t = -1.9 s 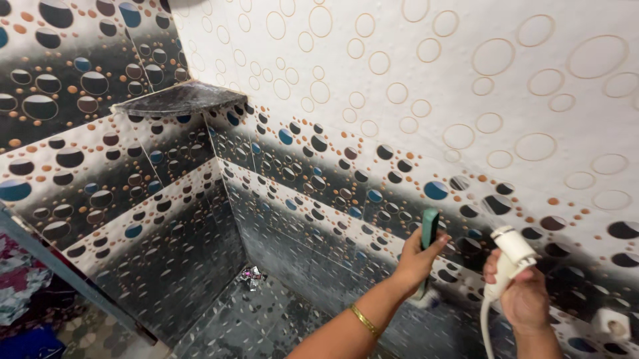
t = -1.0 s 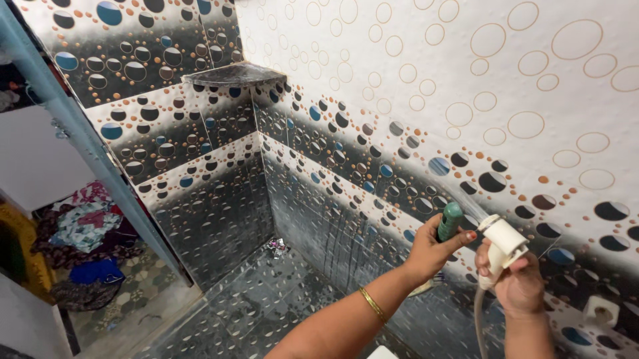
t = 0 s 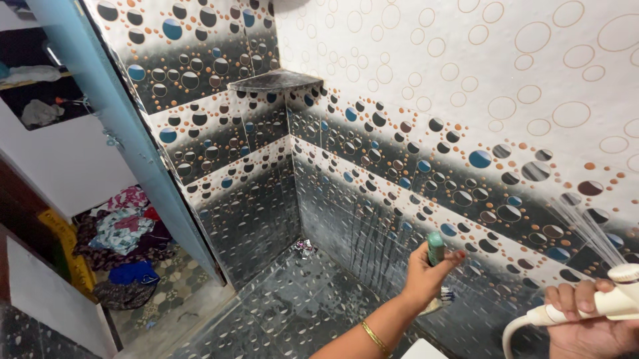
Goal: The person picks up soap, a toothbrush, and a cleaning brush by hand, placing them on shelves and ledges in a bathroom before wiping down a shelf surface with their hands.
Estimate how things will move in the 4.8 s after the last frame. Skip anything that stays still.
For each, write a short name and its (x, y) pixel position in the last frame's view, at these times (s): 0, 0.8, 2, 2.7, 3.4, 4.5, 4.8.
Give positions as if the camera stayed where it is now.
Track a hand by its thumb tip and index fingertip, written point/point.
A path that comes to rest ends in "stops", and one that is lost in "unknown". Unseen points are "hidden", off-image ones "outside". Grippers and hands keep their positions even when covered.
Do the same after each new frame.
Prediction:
green-handled cleaning brush: (435, 263) (479, 238) (503, 239) (507, 248) (507, 258) (521, 265) (539, 265)
white hand sprayer with hose: (611, 299) (580, 251) (541, 212) (546, 222) (548, 235) (567, 244) (582, 237)
left hand: (457, 259)/(452, 255) (506, 239)/(491, 232) (540, 242)/(516, 233) (538, 250)/(519, 242) (538, 261)/(521, 253) (551, 267)/(536, 261) (570, 269)/(555, 260)
right hand: outside/(600, 303) (612, 272)/(561, 256) (568, 229)/(515, 213) (561, 237)/(525, 232) (567, 251)/(523, 236) (589, 260)/(541, 240) (582, 250)/(557, 235)

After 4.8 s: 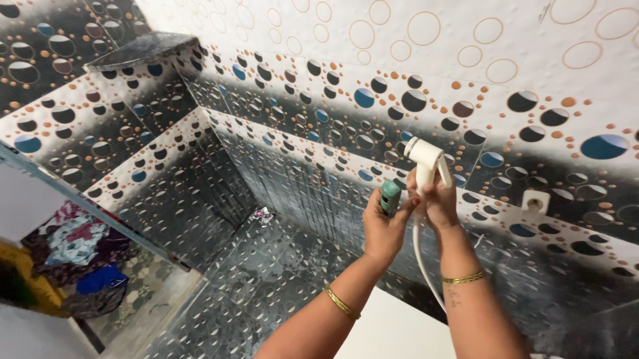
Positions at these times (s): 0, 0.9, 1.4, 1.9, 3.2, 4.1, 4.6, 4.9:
green-handled cleaning brush: (389, 202) (466, 221) (468, 205) (442, 204) (166, 136) (217, 89) (253, 109) (295, 145)
white hand sprayer with hose: (425, 165) (576, 180) (545, 188) (518, 185) stops
left hand: (416, 200)/(403, 195) (487, 214)/(479, 213) (484, 210)/(477, 211) (465, 183)/(457, 182) (171, 138)/(164, 124) (233, 89)/(233, 89) (275, 120)/(280, 98) (313, 154)/(323, 137)
right hand: (428, 178)/(415, 165) (625, 177)/(574, 166) (587, 172)/(546, 177) (495, 195)/(503, 194) (210, 141)/(204, 155) (251, 110)/(251, 95) (305, 146)/(316, 133) (362, 188)/(375, 167)

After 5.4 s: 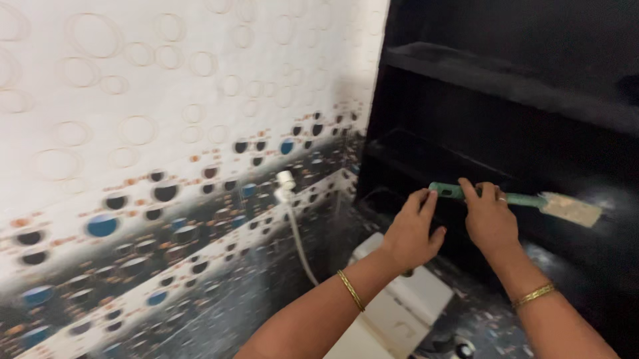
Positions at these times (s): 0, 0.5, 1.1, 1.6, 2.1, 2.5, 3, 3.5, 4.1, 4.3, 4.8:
green-handled cleaning brush: (514, 200) (586, 210) (567, 208) (464, 196) hidden hidden hidden hidden hidden hidden hidden
left hand: (443, 231)/(432, 190) (499, 227)/(500, 185) (476, 210)/(480, 174) (326, 209)/(318, 167) (8, 352)/outside unknown
right hand: (471, 206)/(463, 181) (525, 200)/(522, 177) (488, 195)/(503, 174) (333, 190)/(339, 156) (3, 301)/outside outside unknown

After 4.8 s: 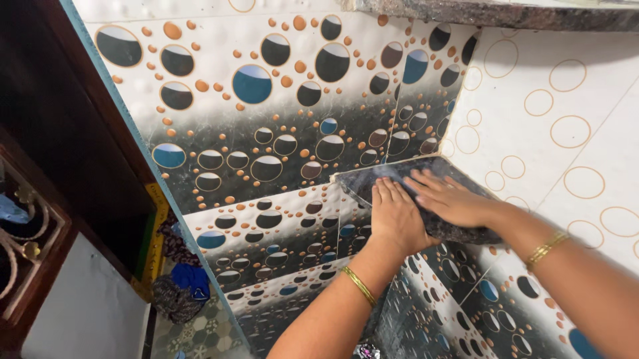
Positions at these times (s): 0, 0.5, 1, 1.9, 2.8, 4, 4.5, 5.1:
left hand: (437, 242)/(395, 180) (437, 256)/(397, 186) (370, 241)/(338, 193) (375, 252)/(343, 198) (388, 259)/(362, 195) (456, 85)/(434, 4) (405, 94)/(404, 6) (401, 69)/(395, 54)
right hand: (421, 199)/(409, 178) (424, 179)/(438, 161) (381, 227)/(364, 215) (379, 185)/(382, 163) (380, 218)/(373, 202) (491, 15)/(481, 10) (445, 25)/(434, 23) (414, 58)/(407, 52)

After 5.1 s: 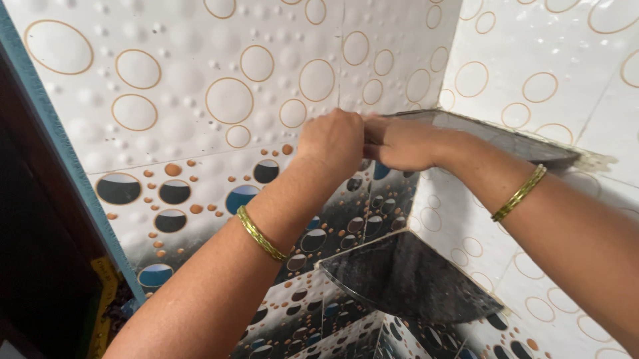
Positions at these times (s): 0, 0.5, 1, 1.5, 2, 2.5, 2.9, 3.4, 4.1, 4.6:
left hand: (354, 159)/(347, 144) (407, 152)/(401, 95) (432, 199)/(440, 148) (397, 300)/(393, 258) (414, 328)/(397, 256) (383, 314)/(369, 255) (324, 299)/(305, 253) (334, 291)/(313, 247) (352, 305)/(341, 254) (386, 266)/(376, 239)
right hand: (364, 148)/(357, 139) (428, 140)/(417, 103) (535, 139)/(548, 104) (458, 302)/(469, 268) (448, 297)/(459, 265) (400, 261)/(416, 238) (356, 227)/(377, 215) (341, 279)/(319, 254) (361, 272)/(359, 246) (401, 253)/(408, 230)

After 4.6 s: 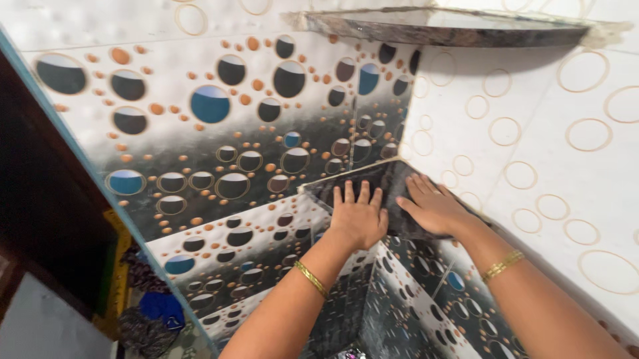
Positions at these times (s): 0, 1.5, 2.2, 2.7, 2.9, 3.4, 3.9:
left hand: (385, 212)/(376, 186) (366, 195)/(360, 175) (365, 198)/(369, 173) (380, 207)/(373, 171) (384, 206)/(373, 169) (383, 204)/(367, 173) (373, 209)/(375, 192)
right hand: (402, 201)/(412, 179) (390, 189)/(399, 171) (381, 202)/(396, 184) (463, 211)/(458, 183) (512, 86)/(529, 38) (428, 181)/(420, 167) (422, 224)/(429, 206)

